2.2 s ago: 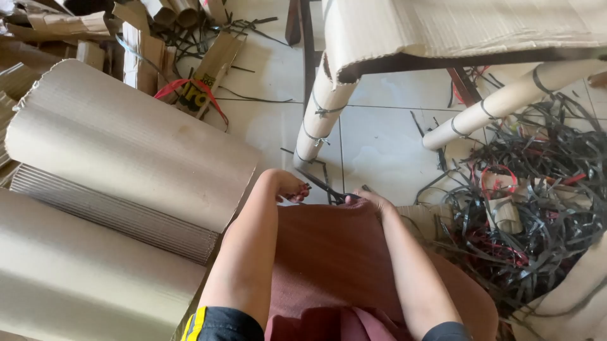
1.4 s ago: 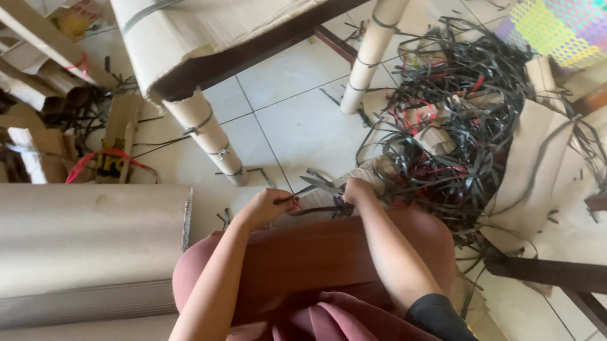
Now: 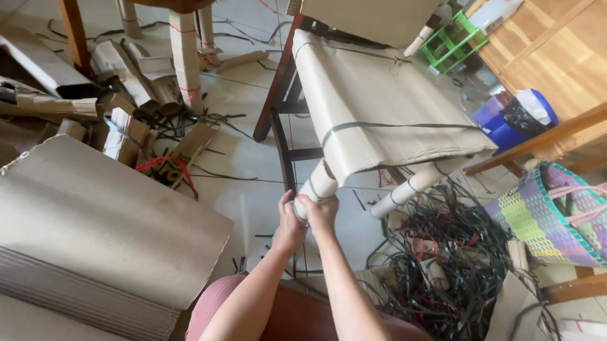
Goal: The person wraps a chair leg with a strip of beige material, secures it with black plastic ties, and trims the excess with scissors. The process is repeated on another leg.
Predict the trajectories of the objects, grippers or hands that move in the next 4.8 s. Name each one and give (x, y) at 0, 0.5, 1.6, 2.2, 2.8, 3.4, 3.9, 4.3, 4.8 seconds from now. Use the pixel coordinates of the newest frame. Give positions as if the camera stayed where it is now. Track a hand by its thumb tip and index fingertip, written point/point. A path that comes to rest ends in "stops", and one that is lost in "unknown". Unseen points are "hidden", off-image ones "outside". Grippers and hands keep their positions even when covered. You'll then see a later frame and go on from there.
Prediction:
wooden chair wrapped in cardboard: (375, 109) (400, 142) (368, 126) (355, 105) (337, 96) (352, 105) (361, 118) (341, 151) (341, 151)
left hand: (303, 225)/(295, 206) (323, 211)/(325, 189) (283, 133)/(276, 115) (290, 167)/(270, 141) (281, 180)/(274, 164) (332, 184)/(320, 172) (371, 223)/(371, 182) (303, 296)/(309, 275) (319, 303)/(317, 294)
right hand: (297, 195)/(314, 185) (360, 241)/(373, 224) (376, 238)/(388, 237) (383, 185)/(399, 181) (317, 166)/(340, 154) (314, 169)/(329, 161) (367, 183)/(381, 182) (373, 254)/(374, 251) (344, 290)/(354, 289)

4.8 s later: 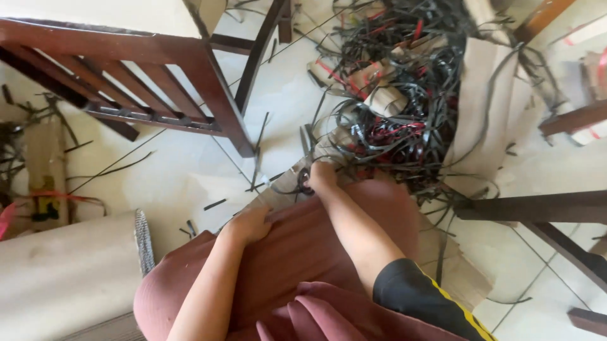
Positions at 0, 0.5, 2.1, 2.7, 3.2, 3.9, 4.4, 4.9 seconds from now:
scissors with black and red handles: (308, 163) (304, 161) (507, 94) (324, 190) (242, 201) (271, 148) (269, 149) (306, 143)
beige corrugated cardboard sheet: (484, 114) (484, 114) (516, 101) (267, 80) (235, 94) (135, 91) (125, 99) (166, 97)
left hand: (272, 221)/(271, 210) (271, 220)/(269, 208) (295, 225)/(301, 218) (279, 205)/(259, 152) (238, 180)/(228, 150) (156, 154)/(146, 143) (135, 162)/(124, 151) (156, 155)/(151, 144)
right hand: (304, 182)/(314, 173) (301, 165)/(308, 170) (477, 112)/(487, 112) (294, 183)/(303, 190) (251, 187)/(253, 180) (260, 158)/(274, 153) (258, 166)/(285, 159) (304, 162)/(322, 157)

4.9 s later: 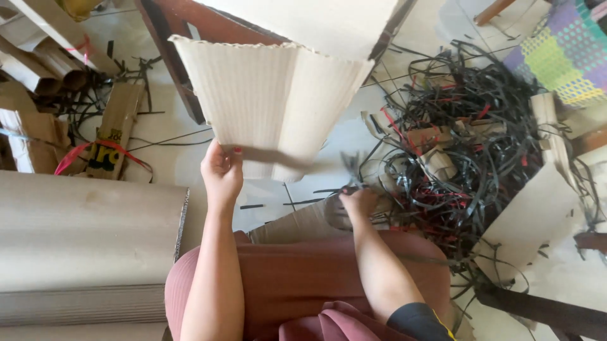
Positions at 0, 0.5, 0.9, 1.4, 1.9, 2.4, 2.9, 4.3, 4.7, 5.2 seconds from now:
scissors with black and red handles: (353, 180) (350, 198) stops
beige corrugated cardboard sheet: (270, 104) (306, 130) (307, 127) (304, 115) (305, 116) (306, 131) (323, 120) (312, 125) (288, 158) (287, 155)
left hand: (235, 149)/(236, 138) (253, 160)/(255, 149) (298, 152)/(260, 127) (322, 143)/(271, 106) (322, 146)/(270, 109) (312, 147)/(268, 111) (316, 147)/(278, 114) (322, 160)/(296, 128) (296, 186)/(268, 156) (286, 185)/(269, 151)
right hand: (342, 196)/(359, 197) (320, 180)/(338, 147) (338, 152)/(338, 147) (321, 154)/(320, 150) (335, 175)/(332, 161) (321, 176)/(318, 174) (329, 152)/(360, 134) (293, 147)/(309, 129) (270, 184)/(295, 153) (268, 196)/(297, 168)

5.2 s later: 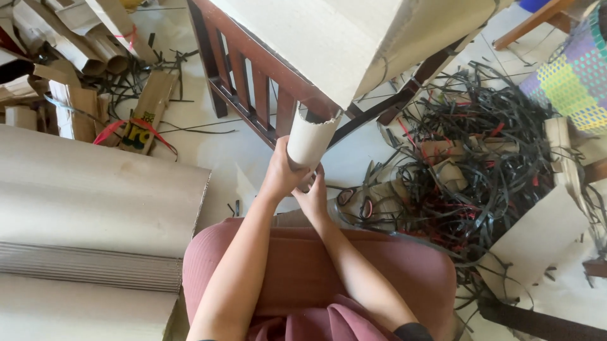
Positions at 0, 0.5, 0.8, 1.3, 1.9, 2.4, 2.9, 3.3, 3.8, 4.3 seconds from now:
left hand: (306, 170)/(294, 137) (320, 167)/(295, 154) (314, 177)/(288, 162) (314, 170)/(292, 158) (300, 159)/(300, 155) (312, 165)/(299, 153) (313, 168)/(289, 147) (306, 165)/(292, 148) (302, 167)/(289, 145) (319, 157)/(300, 125)
right hand: (286, 183)/(316, 159) (286, 184)/(307, 160) (294, 187)/(312, 161) (306, 191)/(319, 164) (288, 148)/(324, 134) (295, 152)/(312, 143) (295, 150)/(311, 140) (282, 164)/(317, 145) (288, 154)/(308, 144) (290, 151)/(312, 138)

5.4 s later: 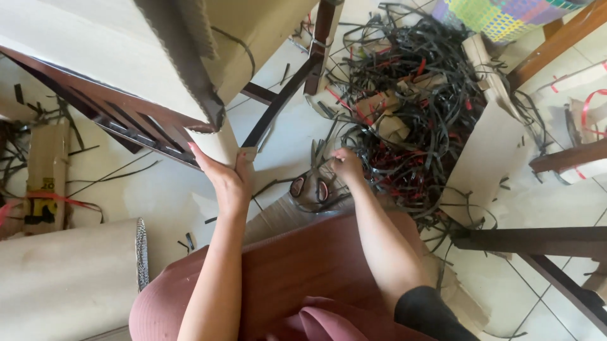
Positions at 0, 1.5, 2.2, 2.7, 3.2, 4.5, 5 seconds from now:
scissors with black and red handles: (312, 179) (374, 127) (362, 110) (386, 147) (346, 130) (303, 192) (282, 209)
beige corrugated cardboard sheet: (221, 149) (223, 148) (225, 154) (231, 154) (227, 152) (216, 160) (216, 160)
black plastic tie strip: hidden hidden hidden hidden hidden (279, 181) (291, 153)
left hand: (241, 152)/(193, 144) (241, 152)/(191, 142) (245, 162)/(198, 164) (247, 164)/(216, 156) (243, 165)/(222, 165) (252, 179)/(258, 172) (249, 188)/(259, 183)
right hand: (332, 161)/(332, 156) (350, 142)/(354, 140) (341, 121)/(348, 121) (370, 170)/(386, 165) (350, 143)/(353, 144) (298, 201)/(302, 203) (275, 161)/(269, 159)

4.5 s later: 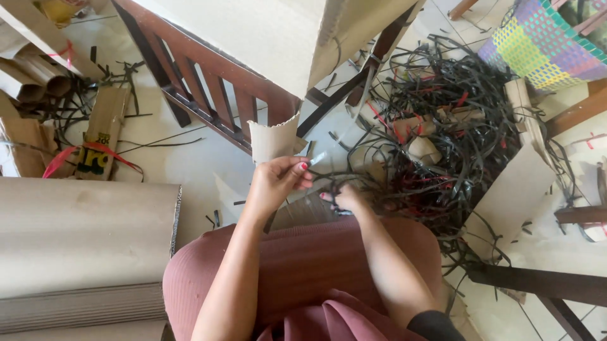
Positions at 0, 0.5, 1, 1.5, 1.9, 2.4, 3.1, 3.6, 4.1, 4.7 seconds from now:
scissors with black and red handles: (333, 194) (310, 206) stops
beige corrugated cardboard sheet: (275, 142) (275, 142) (281, 128) (286, 122) (291, 120) (286, 118) (290, 123) (281, 125) stops
black plastic tie strip: (327, 173) (343, 151) (299, 143) (283, 143) (278, 130) (269, 114) (272, 112) (290, 144) (293, 144) (288, 141)
left hand: (303, 166)/(309, 162) (299, 174)/(308, 172) (275, 148)/(261, 123) (262, 114)/(263, 106) (272, 123)/(276, 101) (269, 121)/(265, 102) (279, 121)/(276, 111) (281, 138)/(282, 136) (278, 138)/(285, 138) (284, 145)/(289, 135)
right hand: (327, 201)/(330, 204) (324, 156)/(318, 153) (305, 123)/(294, 114) (277, 138)/(293, 104) (276, 139)/(279, 111) (286, 144)/(280, 109) (272, 136)/(292, 108) (299, 147)/(294, 137) (305, 168)/(276, 148) (288, 142)/(287, 141)

